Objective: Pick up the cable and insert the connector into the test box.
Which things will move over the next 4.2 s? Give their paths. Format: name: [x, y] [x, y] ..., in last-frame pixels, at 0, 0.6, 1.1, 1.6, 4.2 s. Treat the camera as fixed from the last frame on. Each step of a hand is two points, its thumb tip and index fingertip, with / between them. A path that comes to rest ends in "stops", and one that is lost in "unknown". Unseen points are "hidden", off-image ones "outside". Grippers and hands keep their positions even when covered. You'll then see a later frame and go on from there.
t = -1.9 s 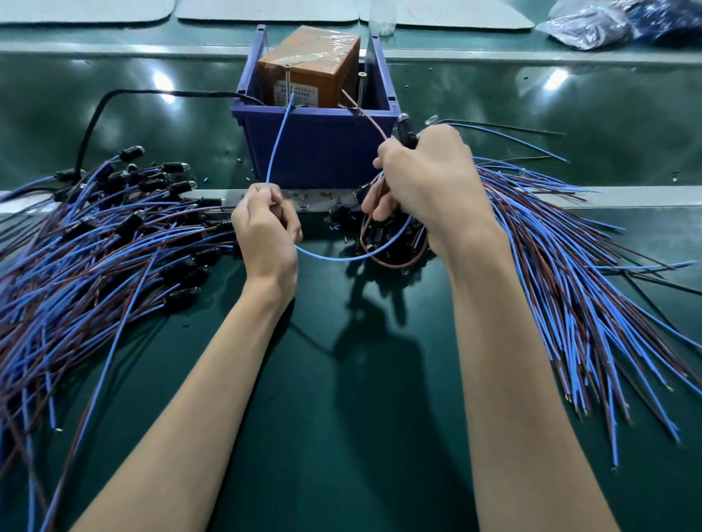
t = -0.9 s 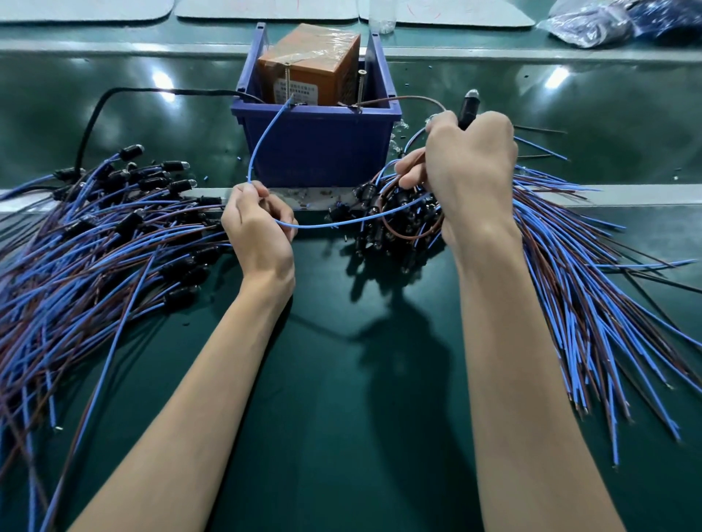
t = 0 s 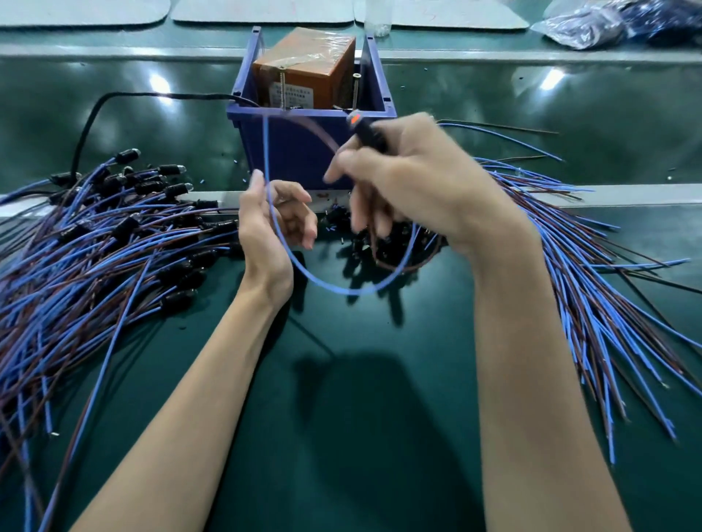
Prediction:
blue and brown cable with black bulb socket: [353, 292] [382, 260] hidden hidden hidden
left hand: [260, 176]/[307, 202] [231, 178]/[273, 199] unknown
right hand: [344, 167]/[336, 190] [429, 44]/[420, 98] unknown

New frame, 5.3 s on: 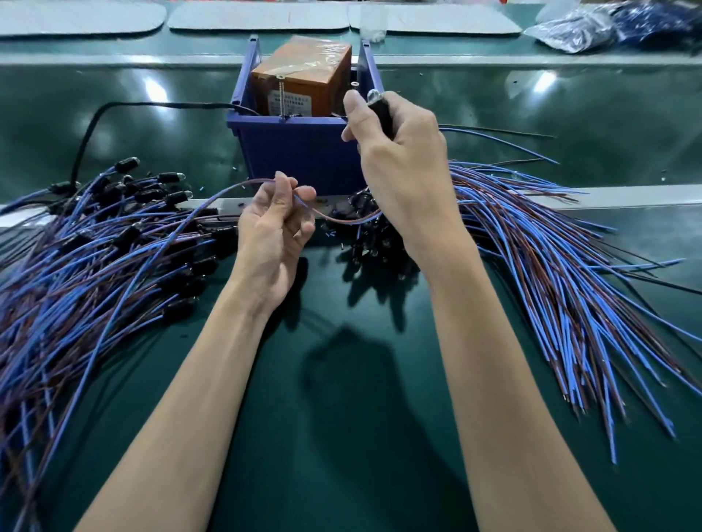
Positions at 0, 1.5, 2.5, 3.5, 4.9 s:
blue and brown cable with black bulb socket: [307, 205] [339, 253] [347, 285] [344, 290] [350, 297]
left hand: [282, 176]/[294, 184] [290, 188]/[305, 165] [333, 208]/[343, 244] [340, 223]/[348, 258] [299, 181]/[333, 220]
right hand: [350, 93]/[347, 145] [369, 147]/[360, 172] [323, 172]/[323, 202] [310, 171]/[308, 197] [306, 156]/[359, 215]

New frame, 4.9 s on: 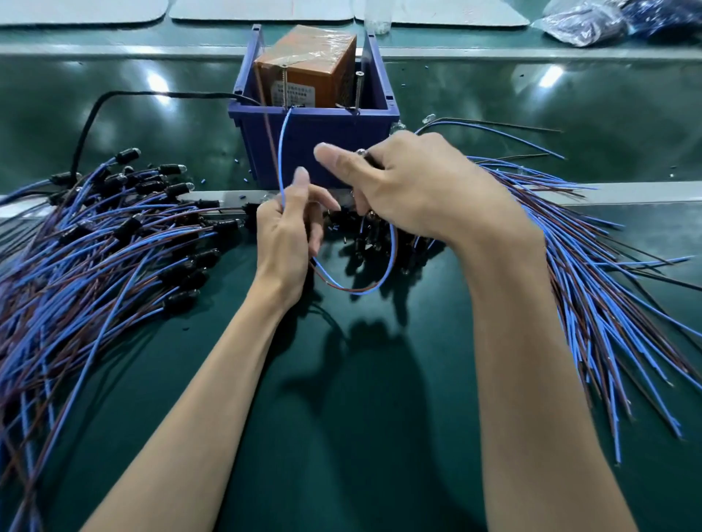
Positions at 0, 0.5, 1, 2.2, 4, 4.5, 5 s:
blue and brown cable with black bulb socket: [353, 291] [326, 228] [319, 226] [413, 73] hidden hidden hidden
blue and brown cable with black bulb socket: hidden hidden hidden hidden hidden [205, 187] [258, 183]
left hand: [302, 173]/[337, 213] [270, 173]/[314, 200] [246, 185]/[311, 191] [266, 181]/[300, 173] unknown
right hand: [310, 146]/[363, 208] [377, 139]/[365, 135] [390, 123]/[386, 113] [421, 98]/[404, 120] [219, 237]/[211, 218] [237, 140]/[233, 164] [303, 168]/[317, 174]

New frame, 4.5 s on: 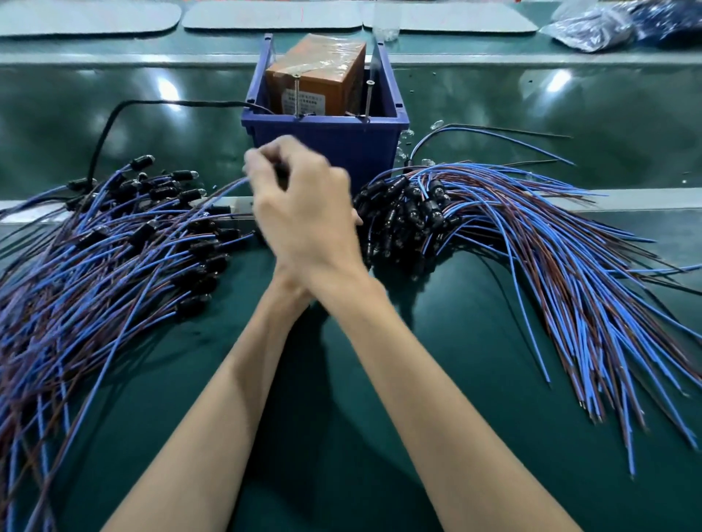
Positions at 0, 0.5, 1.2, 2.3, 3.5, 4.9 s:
blue and brown cable with black bulb socket: [219, 194] [270, 190] [258, 181] [293, 185] [318, 184] [333, 223]
right hand: [251, 149]/[246, 172] [315, 175]/[328, 181] [316, 193]/[316, 212] [335, 126]/[334, 146] [330, 186]/[330, 183] [386, 127]/[365, 134]

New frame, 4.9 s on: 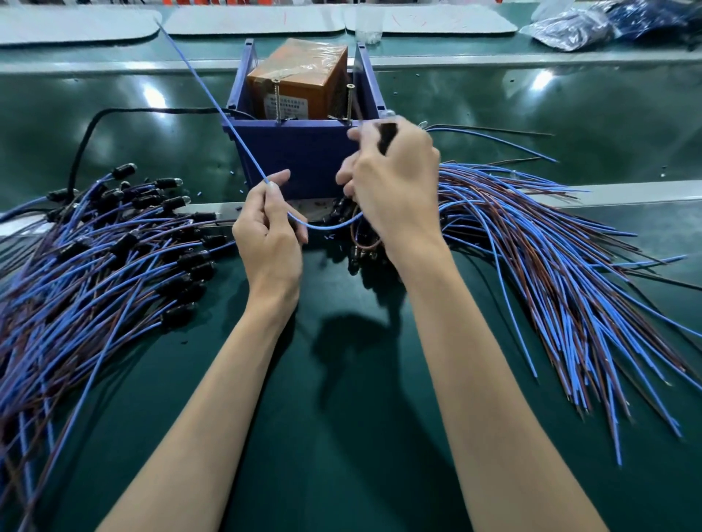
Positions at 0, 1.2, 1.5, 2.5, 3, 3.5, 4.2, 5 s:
blue and brown cable with black bulb socket: [318, 227] [344, 281] [345, 292] [344, 292] [368, 275] [369, 213] [373, 247] [398, 272]
left hand: [268, 183]/[291, 173] [314, 202]/[339, 203] [323, 220]/[337, 250] unknown
right hand: [366, 130]/[346, 138] [336, 186]/[335, 203] [323, 193]/[323, 214] [299, 196]/[299, 218] [362, 169]/[349, 184] [479, 81]/[462, 95] [387, 77]/[391, 157] [499, 37]/[458, 122]

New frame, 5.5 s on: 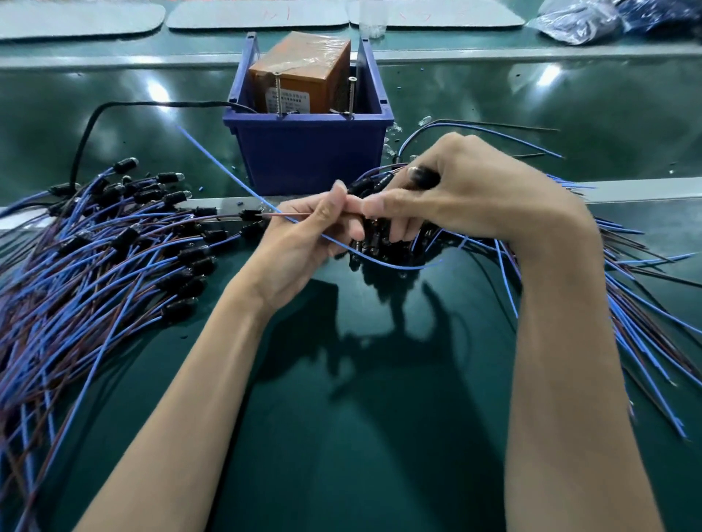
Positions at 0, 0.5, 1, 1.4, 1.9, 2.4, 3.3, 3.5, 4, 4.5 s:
blue and brown cable with black bulb socket: [373, 260] [373, 234] [356, 256] [356, 272] [357, 277] [362, 276] [355, 264] [334, 229] [315, 186] [316, 199]
left hand: [353, 183]/[378, 212] [270, 164]/[301, 155] [245, 187]/[260, 208] [288, 194]/[285, 220] [297, 199]/[290, 228] [297, 200]/[288, 220] [235, 184]/[267, 208] [230, 187]/[263, 203] [212, 195]/[247, 201] [225, 196]/[259, 204]
right hand: [355, 204]/[377, 226] [441, 127]/[429, 152] [397, 149]/[395, 167] [395, 147]/[380, 166] [376, 147]/[362, 166] [381, 163]/[359, 173] [360, 110]/[393, 137] [366, 125]/[378, 138] [422, 137]/[418, 121] [418, 146]/[413, 124]

